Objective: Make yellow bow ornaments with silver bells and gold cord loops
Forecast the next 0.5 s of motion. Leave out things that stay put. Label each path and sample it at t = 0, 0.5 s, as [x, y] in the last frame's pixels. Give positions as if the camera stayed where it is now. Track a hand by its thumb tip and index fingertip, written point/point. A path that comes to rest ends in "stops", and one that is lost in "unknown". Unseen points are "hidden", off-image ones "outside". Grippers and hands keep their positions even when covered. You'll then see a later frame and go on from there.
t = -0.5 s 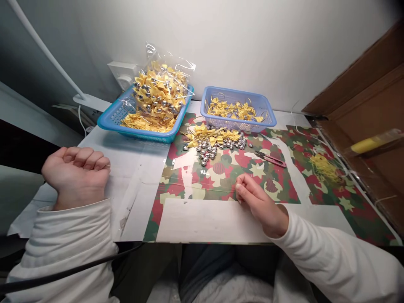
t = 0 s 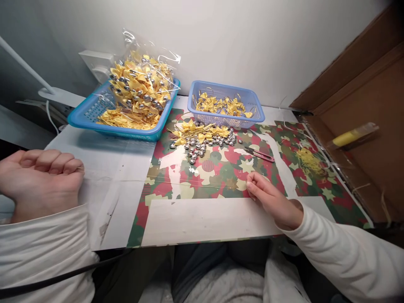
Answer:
right hand: [245, 179]/[251, 189] [237, 174]/[237, 163]

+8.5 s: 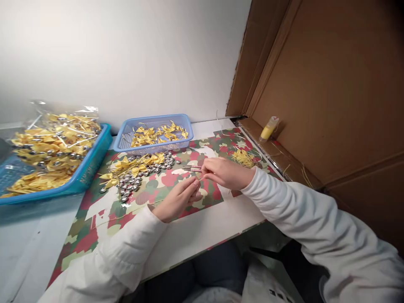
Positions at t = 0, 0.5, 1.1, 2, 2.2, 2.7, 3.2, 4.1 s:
thin gold cord: [142, 207] [146, 203] [159, 205] [162, 201] [165, 200] [158, 202] [159, 204] [141, 211]
pink thread snips: [193, 168] [196, 169] [228, 199] [215, 203] [216, 201] [215, 207] [217, 202] [227, 179]
left hand: [203, 179]/[195, 193] [198, 182]/[189, 199] [203, 188]/[196, 207] [203, 191]/[185, 209] [207, 192]/[190, 213] [203, 192]/[189, 212] [204, 195]/[193, 213] [186, 179]/[182, 191]
right hand: [204, 171]/[204, 174] [200, 170]/[202, 166] [226, 201]/[215, 219] [217, 211]/[207, 227] [220, 210]/[206, 224] [220, 216]/[208, 233] [220, 208]/[210, 224] [219, 182]/[226, 194]

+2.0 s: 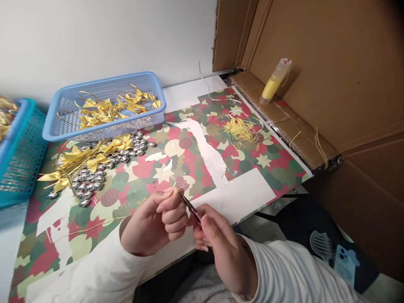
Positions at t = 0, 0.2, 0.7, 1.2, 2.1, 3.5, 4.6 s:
thin gold cord: [104, 222] [110, 219] [104, 221] [109, 220] [78, 238] [100, 224] [98, 225]
pink thread snips: [194, 213] [196, 209] [197, 214] [200, 206] [202, 189] [228, 182] [225, 191]
left hand: [178, 191]/[158, 215] [184, 191]/[166, 218] [182, 189]/[166, 216] [185, 190]/[173, 215] [156, 171]/[148, 193] [182, 194]/[176, 216] [176, 194]/[171, 215]
right hand: [203, 212]/[193, 230] [207, 210]/[192, 227] [208, 215]/[197, 233] [208, 204]/[198, 221] [201, 175]/[215, 185] [196, 189]/[226, 195] [193, 196]/[224, 201]

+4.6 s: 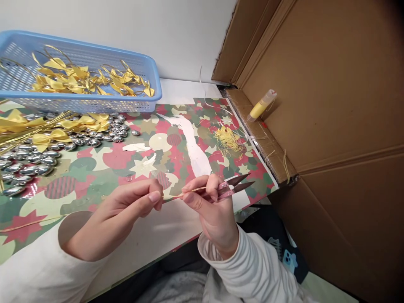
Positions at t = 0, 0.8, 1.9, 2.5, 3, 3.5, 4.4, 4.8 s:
thin gold cord: [54, 218] [49, 220] [29, 229] [32, 228] [163, 196] [156, 204] [99, 213] [62, 207]
pink thread snips: [230, 187] [235, 186] [246, 180] [249, 180] [252, 179] [250, 170] [214, 137] [172, 138]
left hand: [161, 190]/[149, 214] [148, 176]/[175, 182] [132, 161]/[167, 166] [143, 170]/[168, 167] [163, 198]/[168, 181] unknown
right hand: [183, 194]/[210, 202] [193, 187]/[217, 199] [225, 169]/[239, 185] [231, 167]/[243, 183] [233, 166]/[243, 183] [226, 160]/[242, 175] [178, 146]/[208, 153] [162, 149]/[173, 146]

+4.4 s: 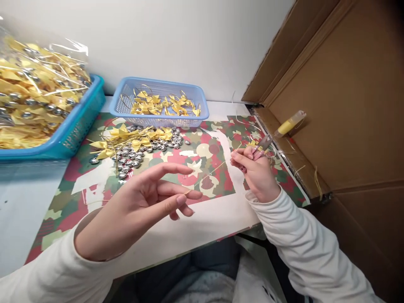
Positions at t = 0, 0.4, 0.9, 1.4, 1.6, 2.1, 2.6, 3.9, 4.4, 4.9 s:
thin gold cord: [186, 193] [178, 183] [181, 183] [181, 186] [181, 188] [174, 199] [128, 200] [124, 207] [116, 213] [124, 227]
pink thread snips: [260, 148] [218, 147] [211, 156] stops
left hand: [194, 197]/[190, 175] [186, 183]/[179, 174] [183, 185]/[183, 172] [182, 191]/[186, 175] [183, 191]/[188, 175] [177, 199]/[181, 186] [156, 213]/[166, 197] unknown
right hand: [232, 153]/[250, 160] [208, 155]/[217, 153] [191, 176]/[195, 175] [186, 182]/[188, 186] [187, 183]/[190, 187] [199, 189]/[201, 193] [209, 185]/[210, 190] [196, 197]/[199, 197] [199, 195]/[203, 200] [196, 244]/[198, 251]

